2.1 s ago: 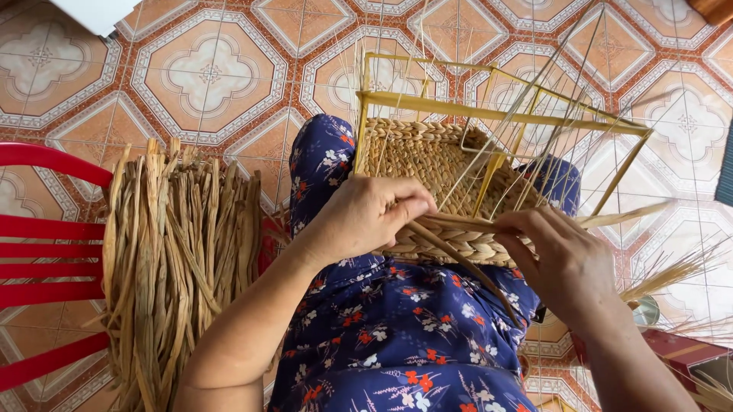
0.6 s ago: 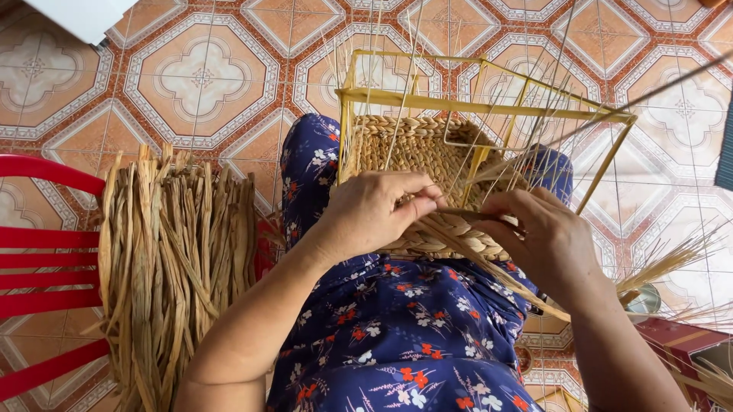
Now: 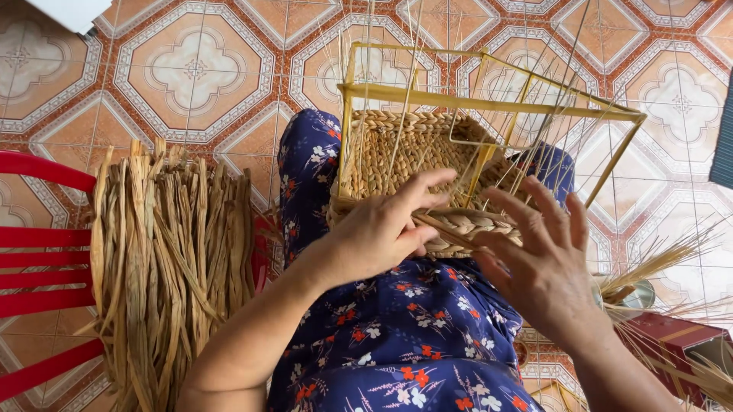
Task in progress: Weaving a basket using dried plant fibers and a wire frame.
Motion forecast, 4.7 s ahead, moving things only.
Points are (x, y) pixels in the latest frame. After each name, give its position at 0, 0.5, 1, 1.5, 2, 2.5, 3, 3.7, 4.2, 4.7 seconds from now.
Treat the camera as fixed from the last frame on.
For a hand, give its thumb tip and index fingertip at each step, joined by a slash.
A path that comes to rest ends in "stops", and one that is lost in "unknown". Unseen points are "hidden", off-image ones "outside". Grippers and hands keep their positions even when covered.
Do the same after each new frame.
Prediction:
dried plant fiber strand: hidden hidden hidden hidden hidden hidden hidden (199, 318) (399, 235) (642, 252)
left hand: (436, 221)/(441, 183) (435, 215)/(426, 206) (440, 201)/(442, 203) (441, 192)/(434, 188) (458, 223)/(447, 199) (456, 201)/(451, 200) (452, 212)/(450, 191) (179, 258)/(173, 259) (364, 249)/(367, 243) (454, 230)/(457, 211)
right hand: (471, 263)/(477, 241) (466, 206)/(462, 185) (509, 222)/(502, 206) (510, 245)/(516, 235) (500, 207)/(506, 192) (490, 192)/(488, 170) (515, 231)/(510, 228) (583, 220)/(572, 214) (496, 256)/(496, 224) (692, 256)/(680, 240)

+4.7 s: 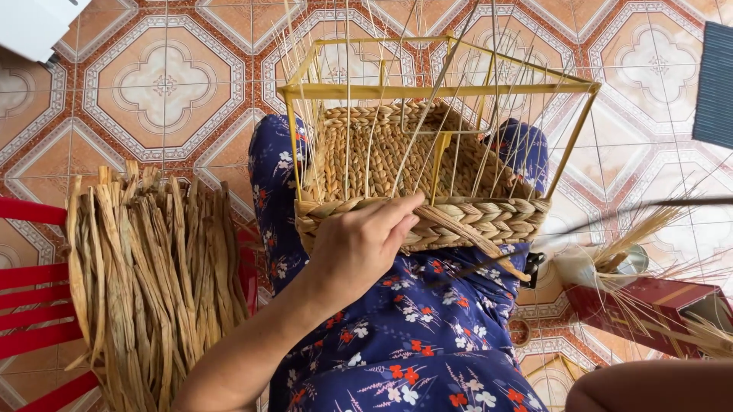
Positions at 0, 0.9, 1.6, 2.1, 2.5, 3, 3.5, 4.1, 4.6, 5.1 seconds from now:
dried plant fiber strand: (607, 217) (471, 235) (454, 233) (560, 166) (583, 175) (504, 212) (556, 224) (548, 246) (498, 263) (502, 266)
left hand: (417, 218)/(419, 198) (417, 190)/(420, 195) (427, 217)/(439, 186) (431, 204)/(440, 204) (439, 214)/(438, 198) (459, 205)/(474, 188) (458, 202)/(456, 202) (453, 214)/(460, 203) (467, 203)/(464, 205) (481, 196)/(467, 205)
right hand: (655, 216)/(642, 201) (445, 194)/(447, 184) (468, 249)/(480, 233) (471, 225)/(471, 209) (487, 189)/(487, 188) (515, 218)/(523, 191) (478, 248)/(486, 223) (477, 192)/(476, 179) (548, 230)/(540, 216) (500, 219)/(504, 197)

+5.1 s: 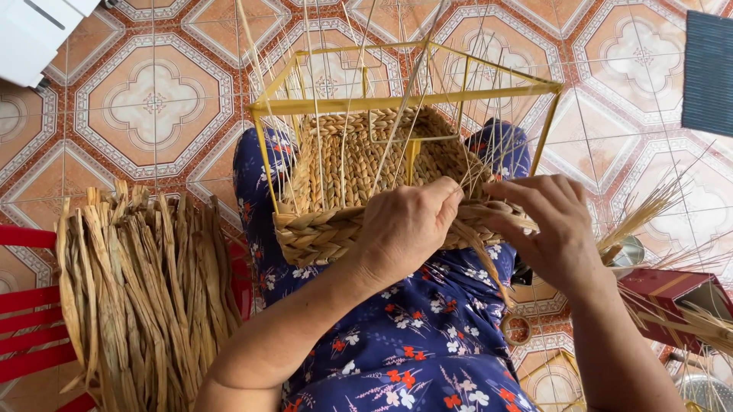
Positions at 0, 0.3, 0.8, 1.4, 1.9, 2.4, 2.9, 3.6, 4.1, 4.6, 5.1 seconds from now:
woven basket with yellow wire frame: (394, 160) (390, 158) (398, 156) (398, 156) (398, 156) (394, 144) (398, 142) (399, 144) (397, 149) (399, 151) (393, 152)
dried plant fiber strand: (489, 263) (487, 259) (481, 241) (481, 241) (481, 241) (481, 241) (481, 241) (481, 241) hidden hidden hidden
long dried plant fiber strand: hidden hidden (138, 294) (115, 234) (471, 259) (649, 225) (589, 211) (590, 211) (545, 223) (601, 233) (512, 201)
left hand: (463, 194)/(451, 204) (444, 205)/(441, 202) (156, 280)/(142, 287) (126, 261)/(132, 252) (408, 280)/(409, 264) (444, 203)/(440, 179) (441, 209)/(440, 203) (451, 192)/(442, 187) (480, 209)/(467, 212) (449, 200)/(457, 195) (468, 200)/(469, 195)
right hand: (485, 216)/(488, 194) (476, 212)/(471, 196) (574, 184)/(569, 178) (549, 202)/(542, 196) (586, 203)/(560, 211) (675, 230)/(670, 215) (484, 201)/(475, 174) (486, 214)/(490, 201) (550, 193)/(555, 183) (493, 178)/(497, 178) (530, 215)/(535, 185)

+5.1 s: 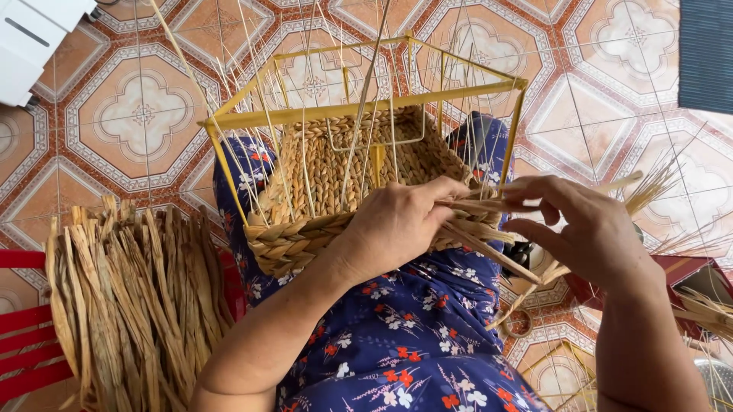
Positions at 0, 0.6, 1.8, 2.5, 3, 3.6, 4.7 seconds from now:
long dried plant fiber strand: (493, 207) (471, 234) (537, 259) (487, 230) (607, 122) (600, 192) (530, 238)
left hand: (448, 208)/(449, 202) (449, 200)/(443, 164) (455, 193)/(453, 194) (466, 206)/(456, 173) (469, 195)/(459, 195) (483, 189)/(472, 190) (480, 195)/(481, 181)
right hand: (511, 221)/(514, 189) (480, 264)/(491, 242) (530, 196)/(531, 166) (481, 256)/(503, 185) (516, 213)/(513, 197) (551, 198)/(533, 198) (536, 258)/(539, 243)

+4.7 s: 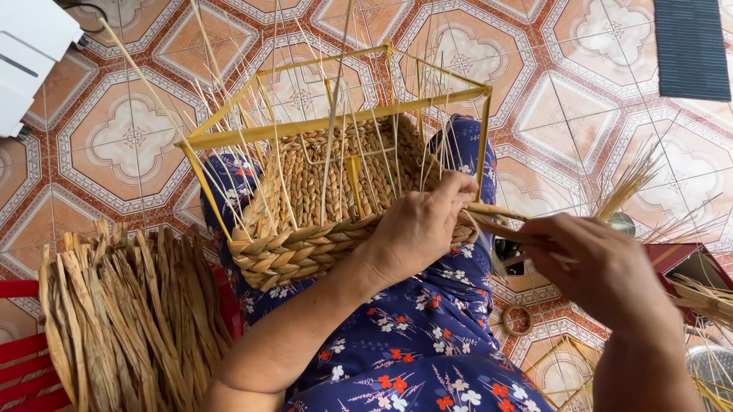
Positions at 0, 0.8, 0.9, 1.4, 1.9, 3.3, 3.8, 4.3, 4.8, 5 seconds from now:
woven basket with yellow wire frame: (344, 174) (342, 174) (345, 175) (349, 172) (342, 171) (337, 170) (295, 169) (370, 177) (357, 171) (361, 164)
long dried plant fiber strand: (515, 235) (585, 68) (593, 95) (499, 110) (546, 131) hidden (357, 227) (335, 289) (335, 281) (343, 273)
left hand: (462, 194)/(463, 181) (476, 206)/(462, 202) (472, 191)/(462, 192) (476, 185)/(461, 202) (482, 218)/(487, 198) (490, 163)/(486, 151) (235, 179)/(192, 199) (229, 212)/(227, 197) (254, 212)/(241, 198) (254, 205)/(249, 199)
right hand: (522, 254)/(525, 239) (485, 164)/(481, 153) (494, 153)/(492, 133) (550, 151)/(546, 155) (616, 162)/(608, 160) (505, 154)/(510, 128) (561, 141)/(558, 125) (511, 201)/(514, 181) (514, 207)/(547, 175) (422, 288)/(407, 277)

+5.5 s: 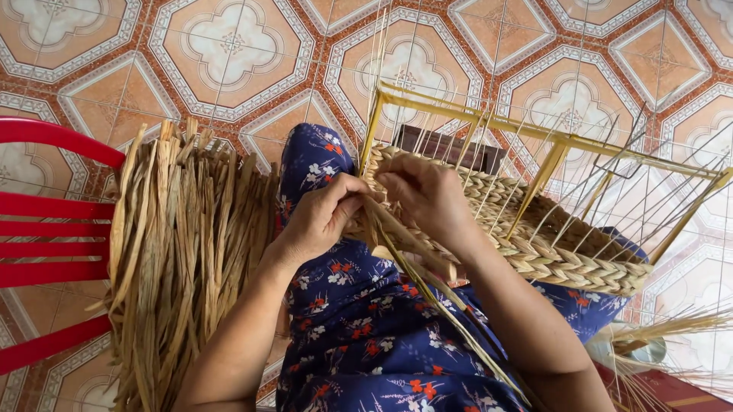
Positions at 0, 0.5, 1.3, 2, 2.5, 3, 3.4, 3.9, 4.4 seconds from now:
long dried plant fiber strand: (435, 303) (386, 245) (434, 240) (512, 209) (530, 200) (466, 240) (511, 271) (447, 232) (473, 306)
left hand: (362, 198)/(363, 190) (381, 198)/(380, 193) (379, 202)/(383, 192) (381, 194)/(389, 187) (390, 195)/(391, 196) (404, 195)/(402, 205) (412, 199)/(405, 167) (420, 216)/(409, 208) (416, 210)/(418, 201)
right hand: (388, 178)/(381, 173) (392, 243)/(394, 205) (438, 251)/(432, 238) (446, 197)/(436, 193) (463, 218)/(441, 218) (471, 246)/(471, 236) (406, 287)/(418, 224) (481, 217)/(481, 204) (450, 228)/(449, 225)

